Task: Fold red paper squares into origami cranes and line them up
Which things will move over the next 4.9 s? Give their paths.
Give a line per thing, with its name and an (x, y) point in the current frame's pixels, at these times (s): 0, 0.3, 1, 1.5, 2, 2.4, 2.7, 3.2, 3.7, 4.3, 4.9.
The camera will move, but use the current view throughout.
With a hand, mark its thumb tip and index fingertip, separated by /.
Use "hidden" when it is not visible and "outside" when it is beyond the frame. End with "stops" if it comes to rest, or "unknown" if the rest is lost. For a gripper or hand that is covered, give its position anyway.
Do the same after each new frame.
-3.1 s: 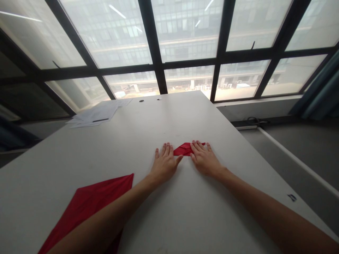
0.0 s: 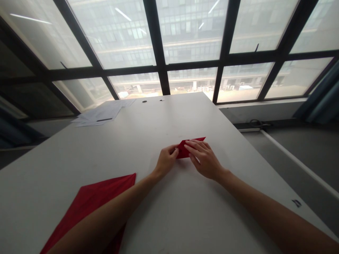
red origami paper crane: (186, 148) (188, 151) (191, 150) (189, 151) (187, 151) (187, 151) (189, 149) (190, 148) (192, 148) (188, 158) (189, 157)
left hand: (180, 149)/(184, 145) (183, 156)/(188, 149) (188, 161)/(191, 153) (187, 158)/(189, 157) (183, 156)/(187, 149) (184, 155)/(187, 147) (188, 161)/(190, 150) (185, 160)/(179, 148) (190, 164)/(194, 153) (186, 158)/(188, 154) (187, 158)/(189, 154)
right hand: (191, 154)/(184, 145) (186, 162)/(185, 149) (207, 147)/(207, 137) (193, 155)/(188, 149) (190, 156)/(184, 149) (186, 166)/(184, 151) (186, 165)/(187, 149) (188, 160)/(191, 147) (190, 159)/(192, 148) (193, 150)/(192, 156) (195, 148)/(195, 157)

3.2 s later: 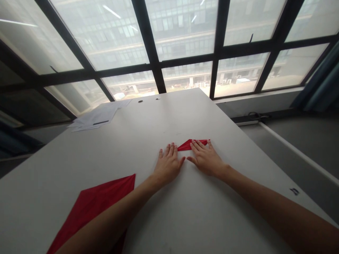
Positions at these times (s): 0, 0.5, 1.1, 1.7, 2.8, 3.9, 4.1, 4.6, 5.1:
red origami paper crane: (189, 145) (190, 145) (187, 155) (188, 154) (186, 155) (186, 149) (186, 149) (187, 148) (184, 151)
left hand: (184, 158)/(178, 146) (189, 161)/(192, 150) (185, 155)/(187, 152) (186, 156)/(188, 151) (186, 156)/(190, 154) (190, 161)/(189, 148) (189, 161)/(189, 148) (189, 162)/(189, 148) (185, 161)/(177, 150)
right hand: (187, 158)/(190, 144) (188, 156)/(190, 145) (191, 147)/(191, 153) (194, 145)/(193, 153) (191, 147)/(189, 154) (186, 159)/(184, 146) (187, 156)/(186, 144) (191, 147)/(190, 136) (189, 154)/(187, 144)

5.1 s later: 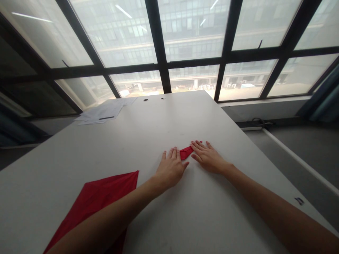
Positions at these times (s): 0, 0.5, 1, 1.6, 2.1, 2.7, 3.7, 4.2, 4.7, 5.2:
left hand: (188, 162)/(180, 150) (195, 164)/(192, 149) stops
right hand: (192, 155)/(190, 145) (193, 153)/(192, 144) (198, 144)/(198, 135) (191, 155)/(191, 143) (195, 149)/(198, 139) unknown

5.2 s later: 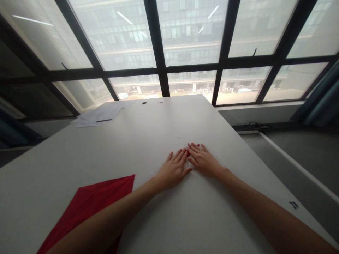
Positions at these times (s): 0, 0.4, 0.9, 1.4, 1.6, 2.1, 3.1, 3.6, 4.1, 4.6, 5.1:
right hand: (189, 157)/(186, 147) (189, 157)/(186, 148) (188, 158)/(186, 148) (191, 154)/(193, 144) (193, 151)/(197, 142) (187, 160)/(185, 149) (189, 159)/(187, 148) (189, 159)/(188, 147) (189, 158)/(187, 147) (190, 156)/(191, 146) (193, 152)/(192, 153)

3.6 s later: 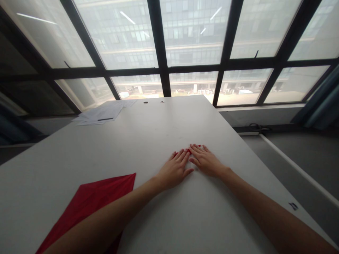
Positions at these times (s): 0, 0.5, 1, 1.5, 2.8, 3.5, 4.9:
left hand: (194, 170)/(191, 153) (194, 170)/(192, 153) (192, 168)/(183, 153) (192, 166)/(193, 155) (189, 163)/(194, 157) (188, 152)/(187, 152) (188, 155)/(187, 157)
right hand: (190, 159)/(188, 148) (189, 158)/(188, 147) (191, 156)/(192, 146) (194, 152)/(192, 153) (192, 153)/(191, 154) (188, 150)/(188, 151) (190, 149)/(191, 146)

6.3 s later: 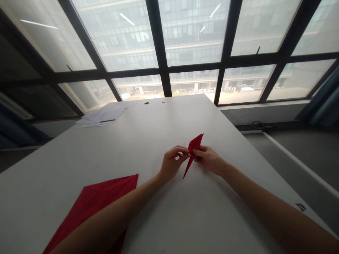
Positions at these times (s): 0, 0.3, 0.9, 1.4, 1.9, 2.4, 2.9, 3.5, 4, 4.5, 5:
red origami paper crane: (194, 149) (192, 150) (192, 151) (191, 150) (191, 152) (184, 147) (181, 145) (182, 144) (189, 150) (188, 148) (189, 153)
left hand: (190, 155)/(189, 154) (187, 153)/(185, 150) (188, 152)/(188, 155) (190, 152)/(188, 147) (192, 155)/(189, 156) (187, 151)/(186, 148) (183, 148)/(181, 146) (186, 148)/(184, 148) (192, 157)/(192, 153) (192, 156)/(190, 152) (188, 150)/(190, 156)
right hand: (193, 150)/(190, 150) (191, 154)/(188, 154) (189, 158)/(186, 156) (189, 152)/(186, 152) (190, 149)/(189, 151) (188, 154)/(192, 148) (186, 157)/(185, 155) (194, 152)/(194, 153) (196, 148)/(195, 139) (195, 145)/(193, 153) (191, 149)/(191, 152)

